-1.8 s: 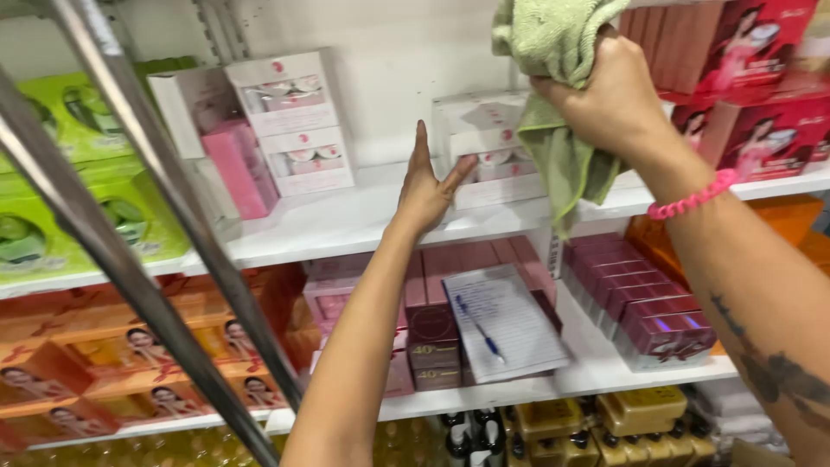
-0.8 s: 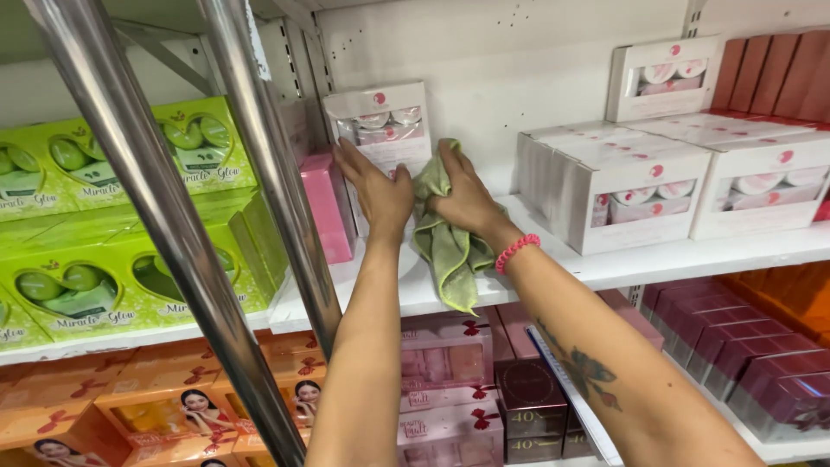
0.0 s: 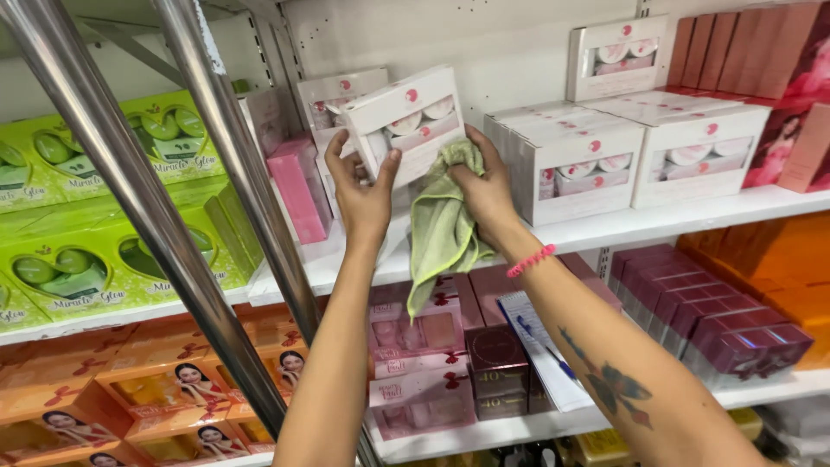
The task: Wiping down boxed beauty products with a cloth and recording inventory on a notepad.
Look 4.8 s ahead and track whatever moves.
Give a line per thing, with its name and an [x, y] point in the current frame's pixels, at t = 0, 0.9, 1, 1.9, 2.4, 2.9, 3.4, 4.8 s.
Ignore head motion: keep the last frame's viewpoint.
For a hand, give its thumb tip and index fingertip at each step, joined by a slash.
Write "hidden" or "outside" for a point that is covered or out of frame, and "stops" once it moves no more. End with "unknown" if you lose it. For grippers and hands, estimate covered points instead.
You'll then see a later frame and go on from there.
green cleaning cloth: [444, 223] [645, 456] [636, 454] outside outside outside outside [675, 102]
white windowed skincare box: [405, 128] hidden hidden outside outside outside [813, 397] [619, 67]
left hand: [393, 152]/[351, 135] [558, 428]/[571, 416] [568, 433]/[577, 417] outside/[648, 466] outside outside [788, 425]/[722, 361] [570, 94]/[555, 63]
right hand: [452, 172]/[462, 129] [579, 452]/[591, 375] outside/[603, 419] outside outside outside/[789, 466] outside [649, 87]/[665, 37]

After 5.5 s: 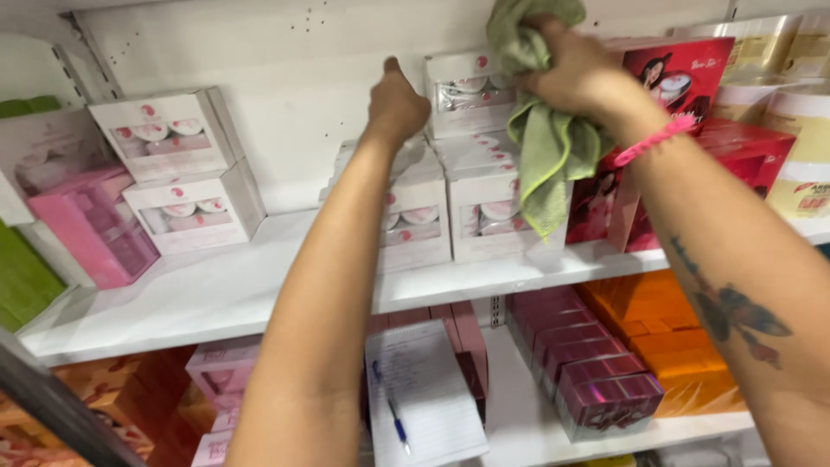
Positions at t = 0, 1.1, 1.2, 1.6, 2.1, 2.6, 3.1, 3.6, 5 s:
green cleaning cloth: [545, 123] [296, 269] [285, 265] [282, 257] [283, 269] [191, 327] outside outside outside
white windowed skincare box: [192, 211] [192, 211] [192, 211] [187, 198] [205, 203] [125, 298] outside hidden outside
left hand: [414, 103]/[389, 62] [217, 240]/[169, 188] [221, 240]/[175, 188] [231, 225]/[178, 180] [211, 198]/[194, 197] [57, 275]/[164, 246] outside outside outside
right hand: [517, 79]/[527, 17] [274, 241]/[262, 158] [269, 232]/[238, 152] [266, 216]/[240, 167] [272, 225]/[272, 167] [209, 312]/[181, 261] outside outside outside

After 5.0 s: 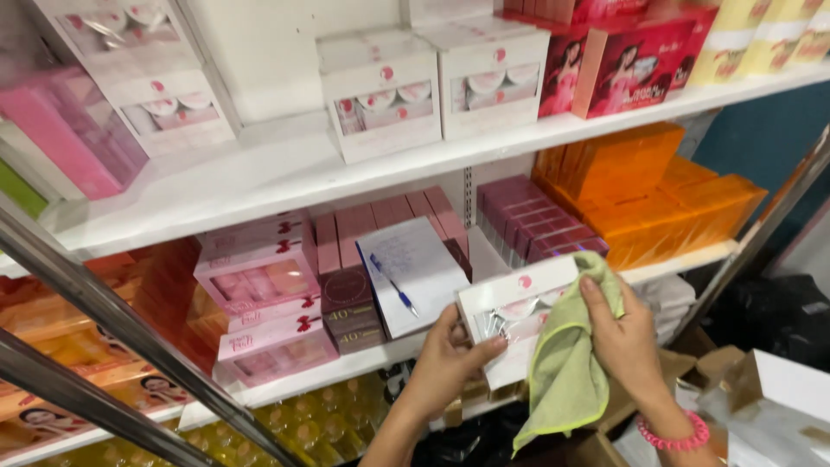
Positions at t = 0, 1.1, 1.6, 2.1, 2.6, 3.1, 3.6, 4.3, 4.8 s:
green cleaning cloth: [571, 357] [522, 31] [519, 33] [498, 24] [292, 159] [272, 152] [273, 119] [315, 204] [392, 328]
white windowed skincare box: [521, 319] outside outside outside stops
white windowed skincare box: [119, 29] [119, 29] [119, 29] [119, 29] [119, 29] [144, 21] [190, 3] [158, 134] [347, 338]
left hand: [502, 342]/[483, 305] outside outside [289, 5]/outside [190, 101]/[126, 69] [174, 74]/[101, 29] [190, 40]/[140, 10] [108, 156]/[135, 145] [341, 323]/[359, 313]
right hand: [586, 284]/[579, 276] outside [500, 4]/outside outside [253, 100]/[232, 35] [240, 105]/[240, 35] [257, 62]/[265, 22] [272, 156]/[264, 111] [360, 308]/[360, 254]

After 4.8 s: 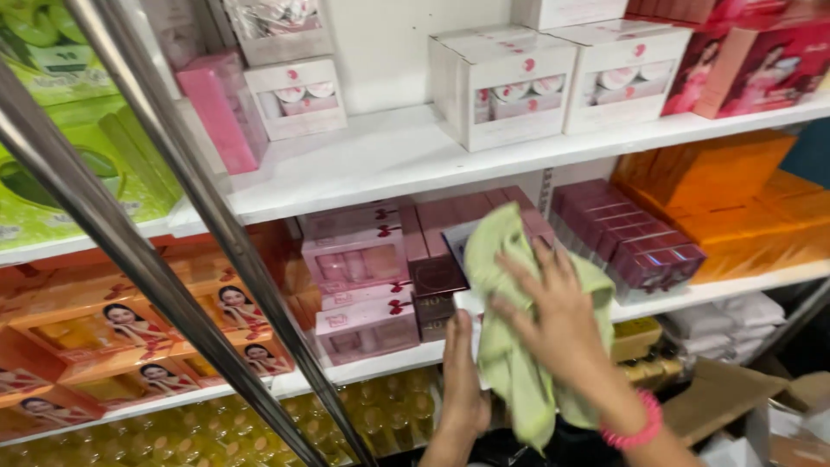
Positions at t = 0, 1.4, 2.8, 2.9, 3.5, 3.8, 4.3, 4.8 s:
green cleaning cloth: [525, 324] [620, 408] [780, 202] [795, 152] [643, 73] [621, 81] [633, 78] [512, 100]
white windowed skincare box: [472, 331] [577, 418] [650, 117] [645, 57] outside outside outside outside
left hand: [458, 317]/[466, 311] [550, 394]/[551, 392] [598, 161]/[560, 124] [591, 105]/[552, 70] [556, 6]/outside [541, 9]/outside [530, 2]/outside [341, 100]/[315, 77]
right hand: [491, 303]/[493, 251] [605, 402]/[602, 371] [800, 147]/[827, 115] [805, 110]/outside outside [604, 20]/outside [635, 0]/outside [473, 6]/outside

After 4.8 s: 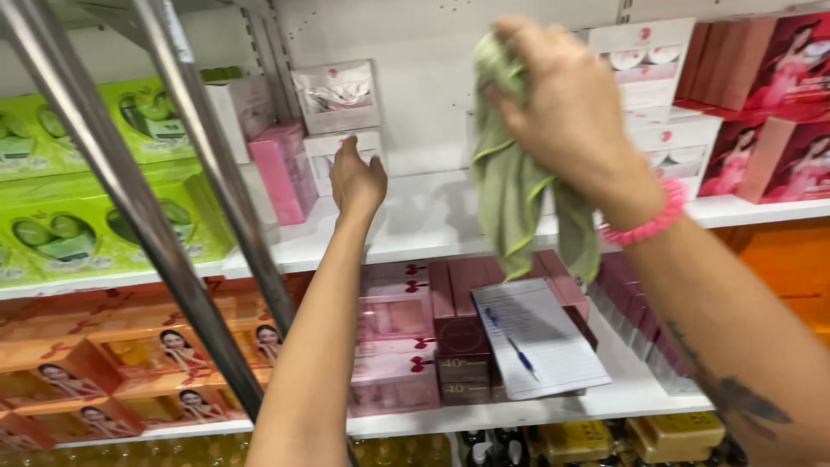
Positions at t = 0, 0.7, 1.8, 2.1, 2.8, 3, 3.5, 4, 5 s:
green cleaning cloth: [525, 175] [396, 190] [409, 191] [445, 298] outside outside outside outside outside
white windowed skincare box: [336, 96] [336, 96] [384, 87] [365, 185] outside outside outside outside outside
left hand: [374, 159]/[352, 138] [347, 126]/[318, 108] [354, 91]/[343, 93] [315, 193]/[346, 188] outside outside outside outside outside
right hand: [489, 89]/[501, 28] [392, 137]/[410, 91] [424, 128]/[446, 93] [430, 225]/[437, 176] outside/[625, 444] outside outside outside outside/[626, 464]

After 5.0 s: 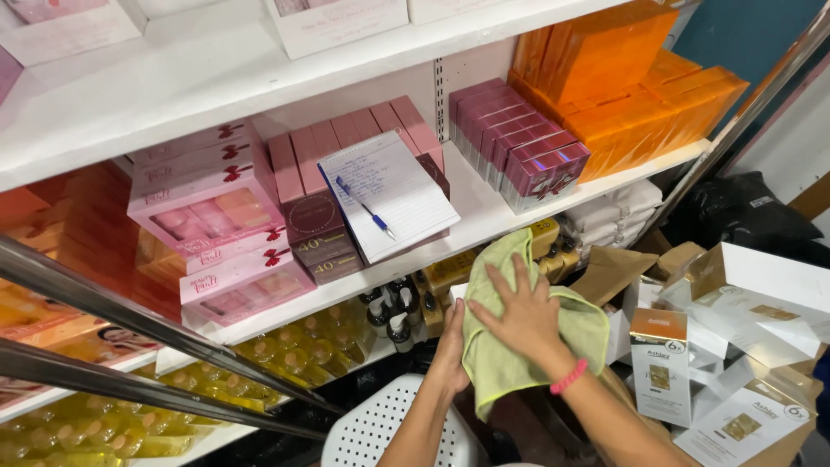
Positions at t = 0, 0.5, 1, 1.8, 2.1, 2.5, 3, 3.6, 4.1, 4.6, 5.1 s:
green cleaning cloth: [525, 331] [515, 333] [575, 196] outside outside outside outside outside [248, 100] [207, 73] [224, 80]
white windowed skincare box: [463, 301] [493, 293] [524, 123] outside outside outside outside outside stops
left hand: [458, 299]/[473, 297] [462, 283]/[471, 276] [498, 146]/[455, 110] outside outside outside outside outside [111, 41]/[51, 7] [94, 49]/outside [86, 30]/outside
right hand: [473, 307]/[489, 265] [528, 287]/[547, 264] [597, 116]/[605, 112] outside outside outside outside outside [181, 42]/outside [122, 3]/outside outside

